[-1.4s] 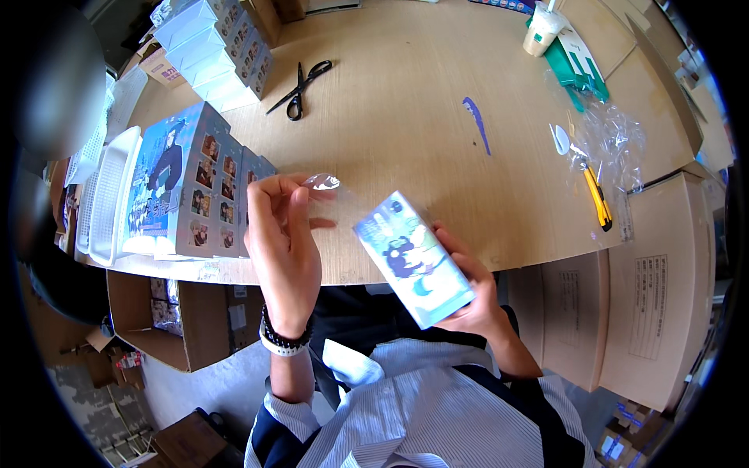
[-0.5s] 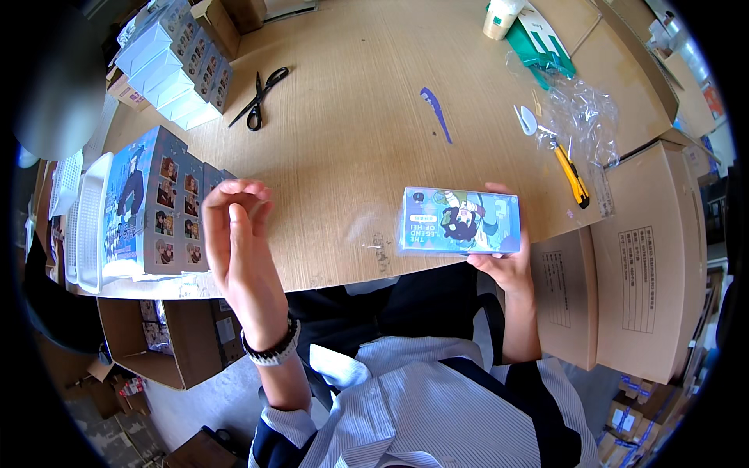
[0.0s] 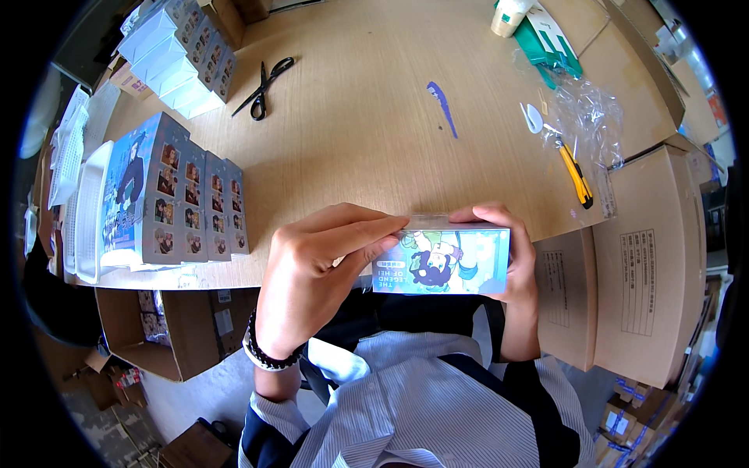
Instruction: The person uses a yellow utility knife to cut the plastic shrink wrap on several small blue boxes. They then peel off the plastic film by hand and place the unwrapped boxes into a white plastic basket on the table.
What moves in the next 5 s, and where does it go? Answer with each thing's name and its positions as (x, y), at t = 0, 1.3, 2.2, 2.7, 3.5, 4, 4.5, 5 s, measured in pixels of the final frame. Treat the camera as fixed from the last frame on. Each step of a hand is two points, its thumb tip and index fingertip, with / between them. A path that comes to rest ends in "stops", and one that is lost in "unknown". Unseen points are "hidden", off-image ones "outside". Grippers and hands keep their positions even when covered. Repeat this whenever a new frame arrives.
small blue illustrated box: (441, 256) (422, 270) (443, 269) (459, 236) (461, 227) (456, 222) (458, 200) (476, 206)
clear plastic shrink wrap: (410, 228) (397, 230) (392, 241) (398, 242) (396, 235) (387, 246) (429, 244) (470, 210)
left hand: (390, 252)/(396, 226) (362, 231)/(362, 224) (379, 268)/(377, 261) (388, 239)/(382, 242) (392, 210)/(394, 198) (386, 212)/(386, 207) (397, 241)/(409, 242) (350, 236)/(365, 247)
right hand: (452, 289)/(471, 213) (438, 294)/(453, 240) (457, 300)/(477, 237) (463, 272)/(484, 204) (464, 267)/(487, 195) (465, 263)/(481, 185) (506, 218)/(515, 170) (503, 235)/(528, 185)

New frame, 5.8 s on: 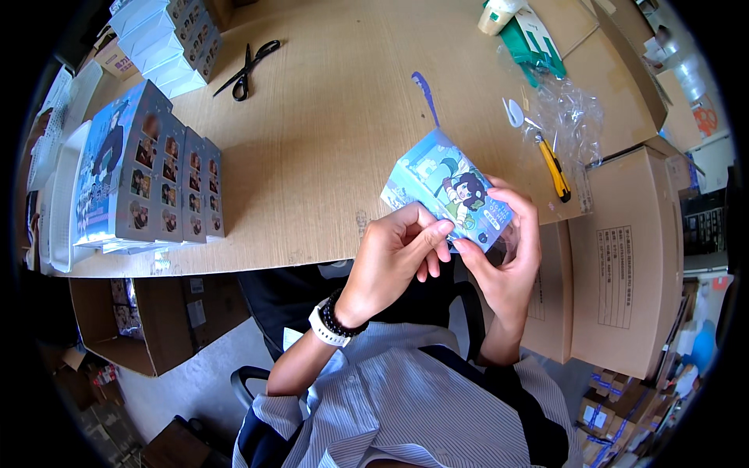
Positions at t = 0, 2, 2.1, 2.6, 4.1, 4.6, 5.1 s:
small blue illustrated box: (447, 193) (439, 195) (440, 195) (442, 199) (411, 214) (403, 156) (403, 164)
clear plastic shrink wrap: (445, 211) (435, 208) (436, 208) (436, 211) (411, 214) (410, 181) (403, 190)
left hand: (446, 224)/(442, 242) (420, 221)/(405, 149) (421, 227)/(411, 149) (412, 231)/(404, 167) (363, 210)/(355, 209) (430, 207)/(391, 197) (381, 200)/(375, 200)
right hand: (456, 236)/(494, 190) (451, 241)/(472, 183) (455, 239)/(472, 176) (433, 243)/(459, 195) (464, 195)/(459, 164) (444, 186)/(470, 155) (435, 200)/(470, 160)

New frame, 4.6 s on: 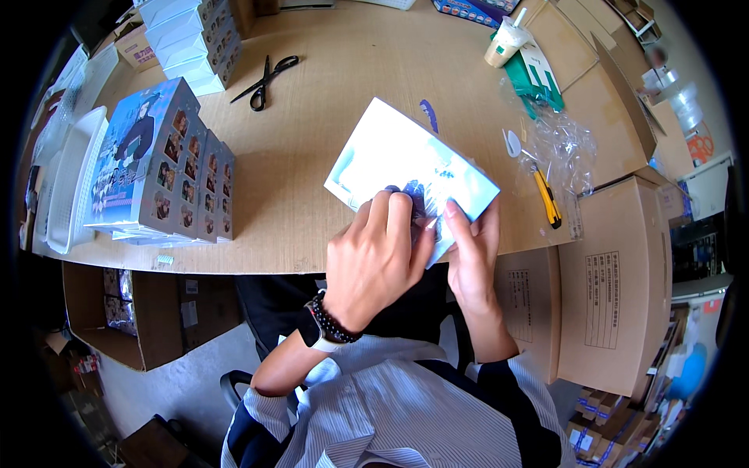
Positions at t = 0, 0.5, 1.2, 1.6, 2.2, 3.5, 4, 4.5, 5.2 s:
small blue illustrated box: (411, 178) (410, 185) (408, 181) (418, 179) (420, 211) (410, 175) stops
clear plastic shrink wrap: (415, 201) (409, 208) (422, 212) (411, 219) (382, 223) (318, 211) (402, 245) (423, 259) (409, 271)
left hand: (433, 225)/(398, 214) (388, 217)/(383, 216) (424, 232)/(405, 233) (402, 239)/(391, 234) (354, 209)/(350, 222) (184, 187)/(207, 155) (366, 230)/(388, 205) (418, 255)/(437, 234) (417, 277)/(398, 239)
right hand: (446, 207)/(470, 181) (438, 220)/(470, 185) (443, 209)/(464, 185) (447, 208)/(466, 188) (459, 213)/(471, 184) (407, 174)/(409, 145) (399, 286)/(401, 255) (408, 294)/(411, 249) (420, 266)/(432, 253)

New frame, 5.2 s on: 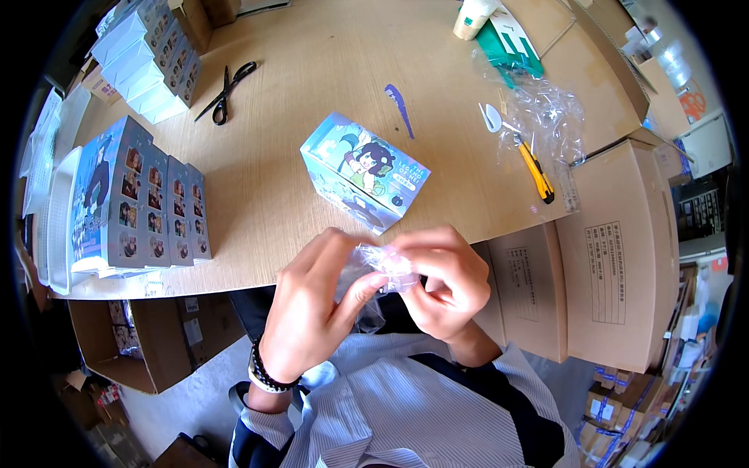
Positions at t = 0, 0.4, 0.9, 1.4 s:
clear plastic shrink wrap: (374, 276) (343, 282) (354, 296) (355, 267)
left hand: (386, 281)/(362, 242) (331, 264)/(331, 235) (354, 300)/(353, 297) (363, 291)/(356, 241)
right hand: (387, 269)/(394, 256) (363, 298)/(355, 289) (364, 300)/(384, 268) (372, 284)/(366, 275)

